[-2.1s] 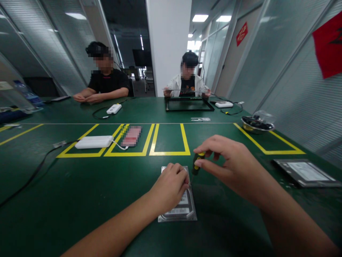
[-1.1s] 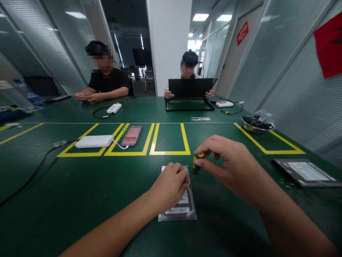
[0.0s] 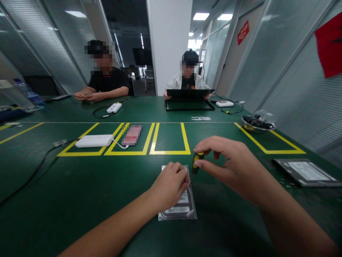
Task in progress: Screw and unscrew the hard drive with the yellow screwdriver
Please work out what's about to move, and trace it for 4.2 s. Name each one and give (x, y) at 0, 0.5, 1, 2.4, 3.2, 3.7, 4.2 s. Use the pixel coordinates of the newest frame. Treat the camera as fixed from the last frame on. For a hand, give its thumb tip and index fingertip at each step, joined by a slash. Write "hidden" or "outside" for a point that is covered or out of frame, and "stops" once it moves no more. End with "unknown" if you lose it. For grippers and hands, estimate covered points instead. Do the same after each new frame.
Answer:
right hand: (200, 159)/(195, 154) (205, 160)/(196, 158) (201, 162)/(199, 155) (205, 158)/(194, 156) (203, 159)/(194, 157) (202, 160)/(196, 158) (200, 163)/(200, 161)

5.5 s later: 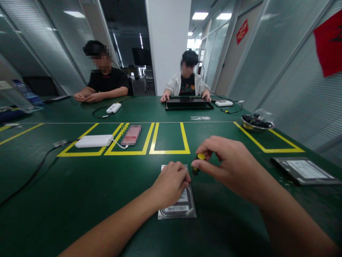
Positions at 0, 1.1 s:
right hand: (196, 161)/(200, 159) (200, 158)/(191, 155)

